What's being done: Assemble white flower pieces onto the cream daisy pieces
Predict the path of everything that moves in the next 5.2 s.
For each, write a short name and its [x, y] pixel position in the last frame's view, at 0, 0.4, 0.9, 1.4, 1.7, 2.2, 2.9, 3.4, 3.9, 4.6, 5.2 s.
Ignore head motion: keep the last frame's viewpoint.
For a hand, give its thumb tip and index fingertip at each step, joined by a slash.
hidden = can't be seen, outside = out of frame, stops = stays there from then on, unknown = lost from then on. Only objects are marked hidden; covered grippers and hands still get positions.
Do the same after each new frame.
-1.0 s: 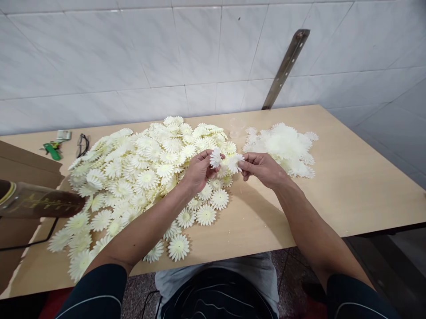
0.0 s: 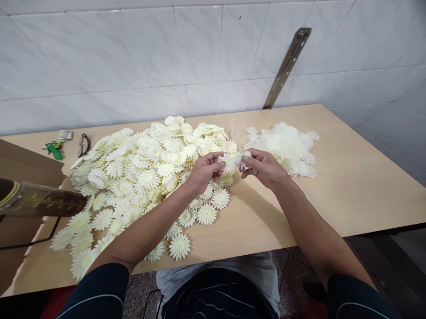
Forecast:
thin white flower piece: [244, 160] [244, 159] [244, 159] [245, 157] [244, 159] [243, 160] [243, 164] [249, 166] [288, 145] hidden hidden
left hand: [230, 164]/[226, 155] [233, 165]/[225, 164] [231, 159]/[222, 164] [230, 165]/[224, 163] [234, 163]/[226, 165] [230, 160]/[223, 164] [243, 171]/[233, 168] [229, 166]/[224, 167] [235, 169]/[223, 171] [237, 170]/[225, 174] [235, 171]/[229, 174]
right hand: [241, 158]/[243, 162] [237, 160]/[238, 163] [236, 159]/[238, 161] [238, 156]/[243, 161] [241, 152]/[250, 164] [239, 158]/[245, 166] [231, 163]/[251, 172] [243, 160]/[251, 172] [279, 141]/[292, 143] [302, 141]/[309, 132] [231, 160]/[243, 171]

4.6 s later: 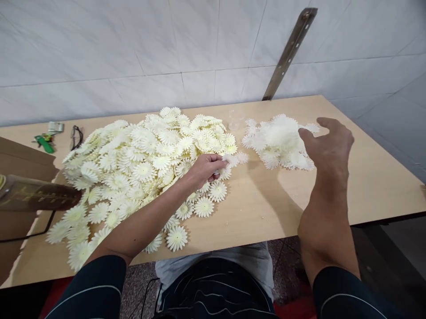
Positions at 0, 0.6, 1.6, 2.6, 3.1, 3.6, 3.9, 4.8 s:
thin white flower piece: hidden hidden hidden [233, 152] [236, 151] [297, 129] hidden hidden
left hand: [234, 162]/[222, 166] [232, 164]/[226, 166] [229, 159]/[225, 159] [234, 154]/[228, 160] [232, 155]/[228, 156] [228, 159]/[224, 154] [224, 156]/[224, 151] [229, 147]/[224, 152]
right hand: [300, 133]/[308, 124] [228, 152]/[240, 164] [228, 152]/[234, 162] [232, 149]/[235, 146] [237, 145]/[241, 143] [282, 125]/[283, 120] [226, 154]/[231, 160] [226, 152]/[239, 163]

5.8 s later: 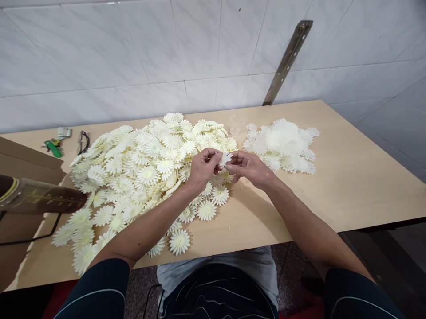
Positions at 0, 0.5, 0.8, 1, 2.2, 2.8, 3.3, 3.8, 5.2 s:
white layered flower piece: [225, 159] [228, 161] [223, 159] [221, 157] [226, 160] [230, 160] [247, 148] [293, 137] hidden
thin white flower piece: hidden hidden [232, 158] [232, 157] [299, 135] hidden hidden hidden hidden
left hand: [227, 152]/[220, 156] [229, 153]/[222, 157] [221, 145]/[215, 153] [218, 145]/[213, 152] [226, 157]/[219, 155] [229, 159]/[222, 155] [227, 158]/[224, 156] [229, 180]/[233, 179] [225, 142]/[224, 144]
right hand: [224, 169]/[226, 161] [224, 166]/[229, 163] [229, 163]/[235, 159] [232, 160]/[236, 153] [304, 139]/[303, 130] [236, 152]/[238, 160] [247, 146]/[253, 154] [311, 130]/[308, 120] [244, 161]/[239, 156]

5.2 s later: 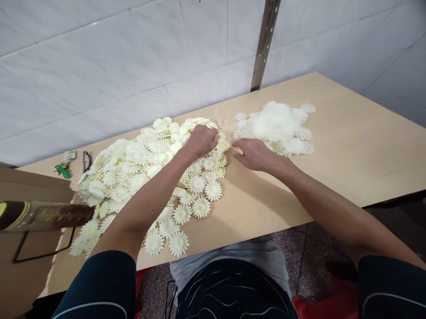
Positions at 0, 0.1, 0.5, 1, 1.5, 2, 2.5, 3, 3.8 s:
cream layered daisy piece: hidden hidden [193, 128] [208, 166] [226, 165] [211, 158] [212, 156] [218, 151] [217, 151]
left hand: [213, 137]/[214, 140] [209, 132]/[212, 132] [191, 122]/[191, 124] [209, 161]/[203, 162] [228, 162]/[221, 162] [210, 153]/[206, 154] [207, 146]/[209, 158] [207, 149]/[212, 151] [192, 218]/[199, 215]
right hand: [235, 153]/[229, 149] [233, 151]/[228, 146] [237, 147]/[239, 153] [239, 184]/[237, 174] [227, 163]/[229, 164] [202, 158]/[223, 164] [206, 152]/[225, 161] [213, 147]/[229, 159] [209, 154]/[225, 160]

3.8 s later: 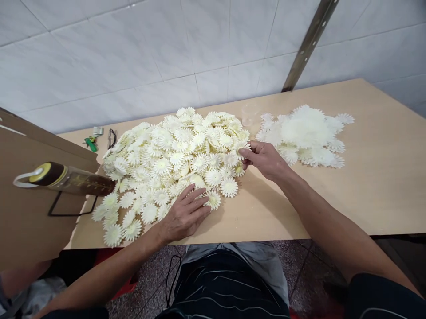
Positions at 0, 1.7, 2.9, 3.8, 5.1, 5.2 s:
left hand: [205, 209]/[212, 207] [243, 151]/[236, 152] [236, 142]/[233, 150] [242, 154]/[233, 147] [243, 148]/[232, 144] [242, 148]/[230, 144]
right hand: [235, 149]/[247, 158] [235, 148]/[242, 150] [236, 149]/[237, 149] [243, 144]/[240, 147] [240, 143]/[241, 152] [241, 142]/[243, 150]

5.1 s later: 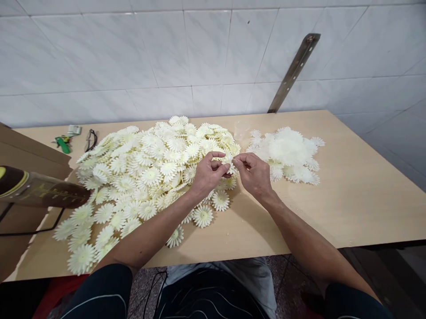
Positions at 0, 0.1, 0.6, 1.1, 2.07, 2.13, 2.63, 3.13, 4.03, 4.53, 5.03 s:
thin white flower piece: hidden hidden [255, 148] [292, 141] hidden hidden hidden hidden hidden hidden hidden
left hand: [237, 163]/[225, 158] [236, 162]/[224, 158] [231, 161]/[221, 155] [235, 165]/[226, 160] [241, 165]/[231, 170] [241, 165]/[231, 170] [231, 164]/[227, 172] [231, 163]/[224, 170] [232, 165]/[223, 175] stops
right hand: [234, 158]/[234, 165] [235, 156]/[235, 164] [256, 149]/[255, 155] [293, 141]/[291, 140] [233, 159]/[244, 174] [233, 159]/[243, 174] [229, 165]/[243, 178] unknown

